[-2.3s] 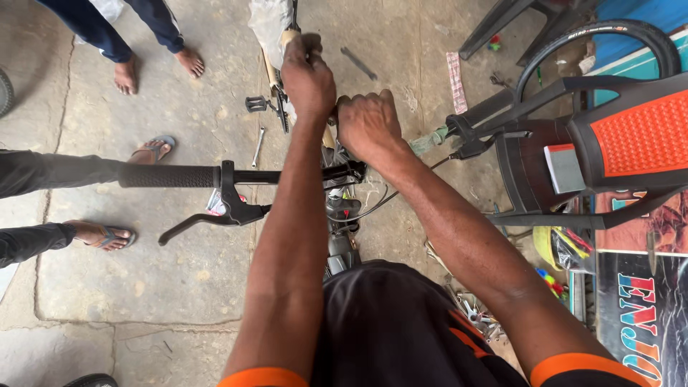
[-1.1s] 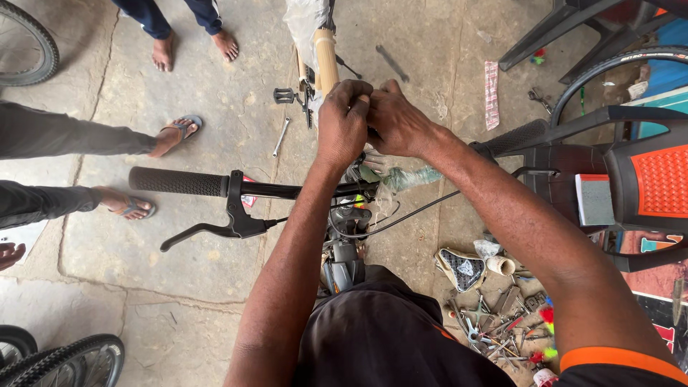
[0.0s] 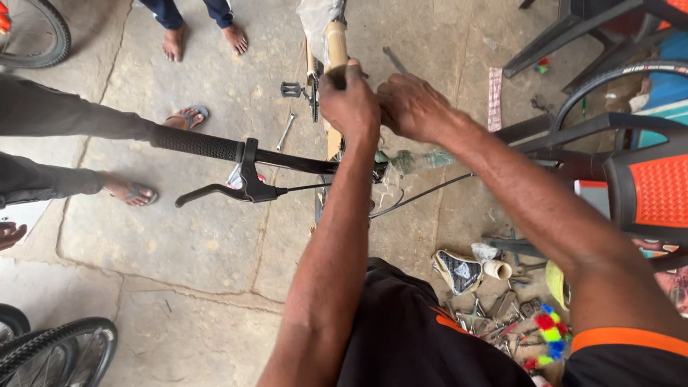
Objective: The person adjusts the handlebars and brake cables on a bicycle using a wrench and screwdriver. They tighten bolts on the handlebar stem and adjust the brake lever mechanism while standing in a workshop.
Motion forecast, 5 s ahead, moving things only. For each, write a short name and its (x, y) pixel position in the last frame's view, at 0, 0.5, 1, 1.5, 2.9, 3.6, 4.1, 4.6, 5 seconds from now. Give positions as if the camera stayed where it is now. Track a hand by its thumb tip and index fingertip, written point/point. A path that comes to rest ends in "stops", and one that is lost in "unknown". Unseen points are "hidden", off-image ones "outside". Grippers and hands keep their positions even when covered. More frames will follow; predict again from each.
bicycle with cardboard-wrapped frame: (331, 161) (337, 160) (334, 158) (332, 166) (329, 167) (379, 174) (390, 167) (388, 157) (390, 156)
red three-way hex wrench: hidden hidden hidden (385, 120) (422, 103) (469, 247) (467, 243) (409, 233) (434, 229)
left hand: (347, 62)/(347, 71) (358, 55)/(355, 65) (346, 50)/(337, 49) (352, 48)/(348, 42) (387, 144)/(382, 127) (367, 131)/(356, 137) (362, 132)/(368, 127) (372, 128)/(382, 110) (430, 135)/(420, 107)
right hand: (378, 112)/(386, 114) (377, 118)/(387, 114) (384, 111)/(390, 111) (385, 119)/(395, 118) (431, 77)/(430, 89) (467, 231)/(457, 235) (467, 226)/(454, 229) (391, 225)/(386, 218) (421, 216)/(416, 213)

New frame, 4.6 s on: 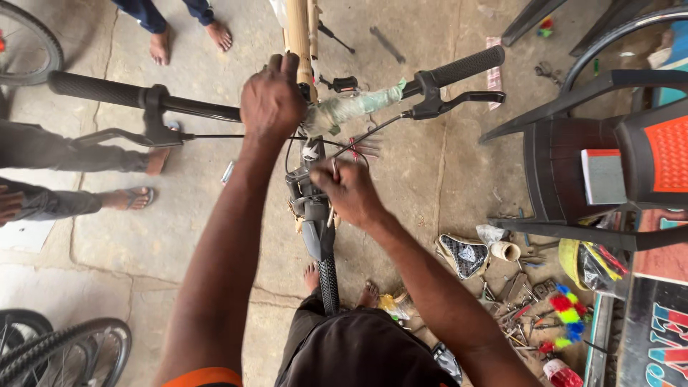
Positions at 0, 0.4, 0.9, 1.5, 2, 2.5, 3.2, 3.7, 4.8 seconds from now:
bicycle with cardboard-wrapped frame: (310, 113) (292, 103) (313, 89) (315, 104) (306, 104) (304, 104) (321, 99) (336, 105) (329, 121)
red three-way hex wrench: (334, 183) (375, 183) (486, 115) (425, 9) (397, 24) (432, 0) outside (407, 36) (426, 52)
left hand: (286, 86)/(290, 66) (328, 77)/(308, 49) (380, 85)/(359, 81) (376, 97)/(355, 90) (377, 98)/(360, 84) (383, 101)/(366, 80) (392, 94)/(378, 82) (422, 79)/(398, 75) (408, 77)/(397, 61)
right hand: (313, 176)/(311, 171) (360, 172)/(356, 170) (484, 90)/(476, 90) outside outside/(378, 18) outside outside (407, 41)/(396, 27) (430, 38)/(418, 43)

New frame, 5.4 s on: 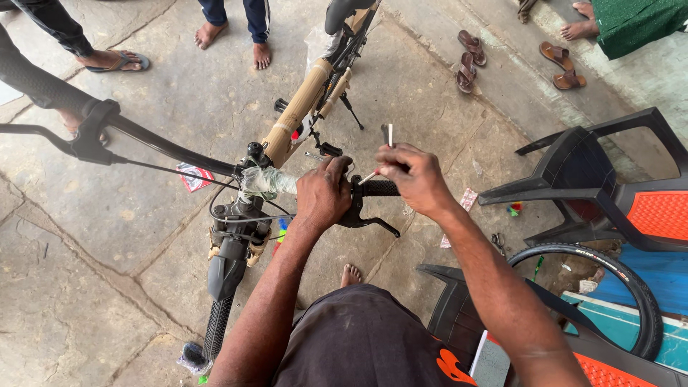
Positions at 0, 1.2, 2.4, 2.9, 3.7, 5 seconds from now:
bicycle with cardboard-wrapped frame: (261, 167) (260, 168) (260, 162) (259, 168) (274, 160) (207, 174)
red three-way hex wrench: (385, 161) (362, 169) (347, 155) (373, 163) (369, 169) (203, 154)
left hand: (343, 180)/(347, 160) (353, 184)/(340, 190) (354, 183)/(348, 181) (356, 180)/(347, 182) (360, 177)/(348, 182) (104, 124)/(113, 111)
right hand: (382, 168)/(378, 152) (375, 160)/(359, 166) (351, 171)/(326, 138) (367, 136)/(364, 125) (369, 172)/(387, 156) (200, 146)/(205, 143)

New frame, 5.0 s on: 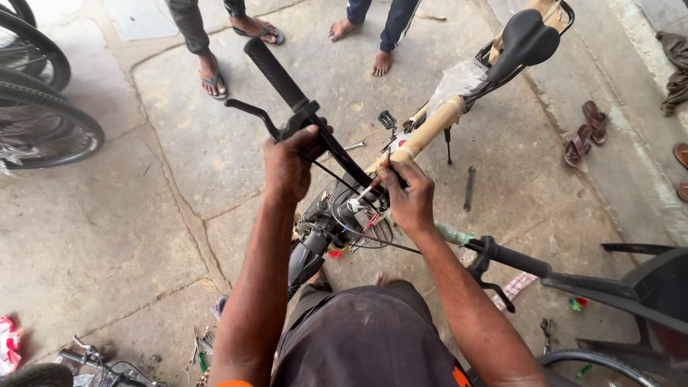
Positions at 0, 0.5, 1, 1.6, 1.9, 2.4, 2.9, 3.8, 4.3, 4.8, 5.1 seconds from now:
bicycle with cardboard-wrapped frame: (371, 193) (376, 181) (388, 188) (379, 187) (378, 190) (380, 195) (382, 198) (382, 199) (384, 202) (388, 197) (415, 219)
red three-way hex wrench: (378, 177) (383, 189) (355, 98) (329, 106) (331, 124) (325, 123) (306, 101) (320, 91) (389, 153) (469, 195) (576, 266)
left hand: (312, 129)/(314, 116) (327, 141)/(332, 112) (287, 121)/(323, 97) (285, 115)/(321, 100) (281, 116)/(317, 100) (279, 118)/(300, 117) (279, 120)/(305, 119) (255, 120)/(298, 99) (224, 71)/(274, 63) (267, 184)/(269, 182) (504, 262)/(496, 245)
right hand: (381, 171)/(381, 168) (384, 174)/(388, 170) (349, 103)/(357, 83) (326, 105)/(325, 87) (340, 106)/(331, 100) (322, 112)/(318, 98) (314, 113)/(326, 99) (300, 88)/(294, 82) (381, 102)/(368, 108) (476, 148)/(459, 151) (592, 225)/(566, 221)

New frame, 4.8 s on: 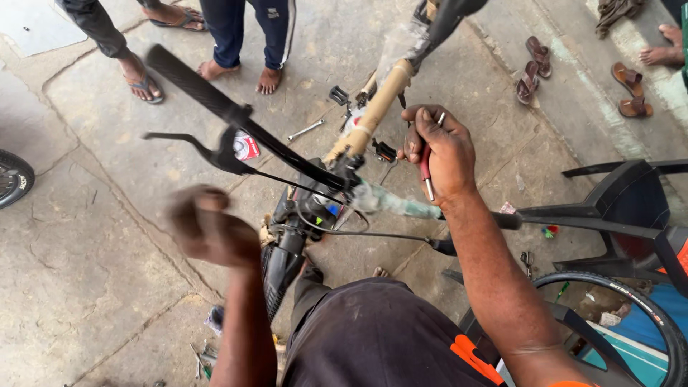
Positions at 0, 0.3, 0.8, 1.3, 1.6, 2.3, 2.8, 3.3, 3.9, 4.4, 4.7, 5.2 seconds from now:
bicycle with cardboard-wrapped frame: (344, 177) (379, 193) (389, 203) (406, 205) (427, 191) (372, 149) stops
red three-way hex wrench: (426, 159) (540, 209) (601, 237) (571, 203) (590, 183) (451, 214) (460, 226) (470, 239) (485, 199) (527, 207) (464, 252) (369, 152)
slim silver ring wrench: hidden hidden (371, 159) (371, 159) (371, 159) (371, 159) (349, 155) (411, 206) (463, 174) (431, 203) (399, 230) (348, 230)
left hand: (204, 193)/(207, 190) (473, 218)/(462, 203) (485, 214)/(458, 202) (525, 216)/(499, 195) (561, 217)/(551, 210) (457, 214)/(453, 220) (441, 215)/(435, 216) (446, 194)/(440, 194) (488, 205)/(476, 196) (530, 219)/(516, 224) (474, 242)/(465, 249) (377, 159)/(371, 145)
right hand: (425, 108)/(408, 114) (550, 166)/(525, 166) (614, 205)/(595, 204) (565, 172)/(549, 176) (587, 161)/(573, 165) (456, 179)/(448, 183) (391, 164)/(386, 156) (428, 195)/(432, 200) (479, 165)/(469, 169) (451, 207)/(448, 210) (417, 243)/(414, 243) (358, 227)/(350, 229)

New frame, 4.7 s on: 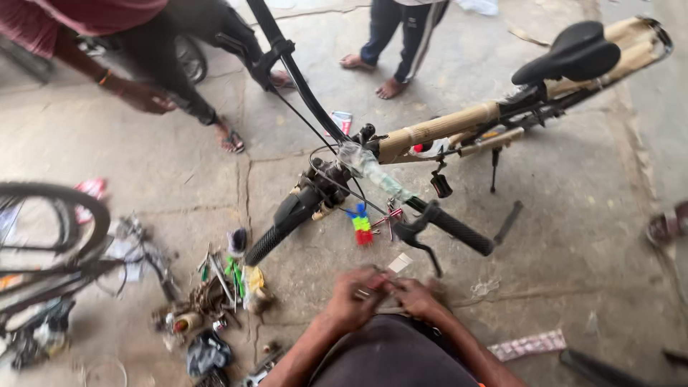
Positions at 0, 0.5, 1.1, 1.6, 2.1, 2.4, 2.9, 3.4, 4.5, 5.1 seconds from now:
bicycle with cardboard-wrapped frame: (371, 154) (371, 154) (371, 123) (361, 121) (382, 132) (382, 133) (378, 130) (377, 127) (382, 129) (383, 128)
red three-way hex wrench: (376, 285) (343, 153) (325, 116) (324, 96) (373, 101) (376, 103) (374, 99) (375, 92) (375, 94) (378, 100)
slim silver ring wrench: (396, 282) (344, 240) (311, 202) (326, 175) (353, 155) (318, 194) (319, 223) (365, 214) (348, 161) (355, 166)
left hand: (390, 284)/(379, 283) (345, 161)/(348, 149) (325, 113)/(336, 105) (322, 95)/(330, 93) (366, 95)/(362, 100) (369, 91)/(364, 97) (373, 86)/(366, 96) (374, 86)/(371, 98) (376, 84)/(366, 92) (369, 91)/(367, 94)
right hand: (389, 291)/(388, 290) (336, 226)/(331, 225) (303, 181)/(300, 181) (324, 142)/(319, 141) (336, 131)/(336, 130) (322, 168)/(315, 163) (293, 192)/(298, 184) (322, 192)/(337, 179) (326, 139)/(323, 136) (320, 143)/(321, 152)

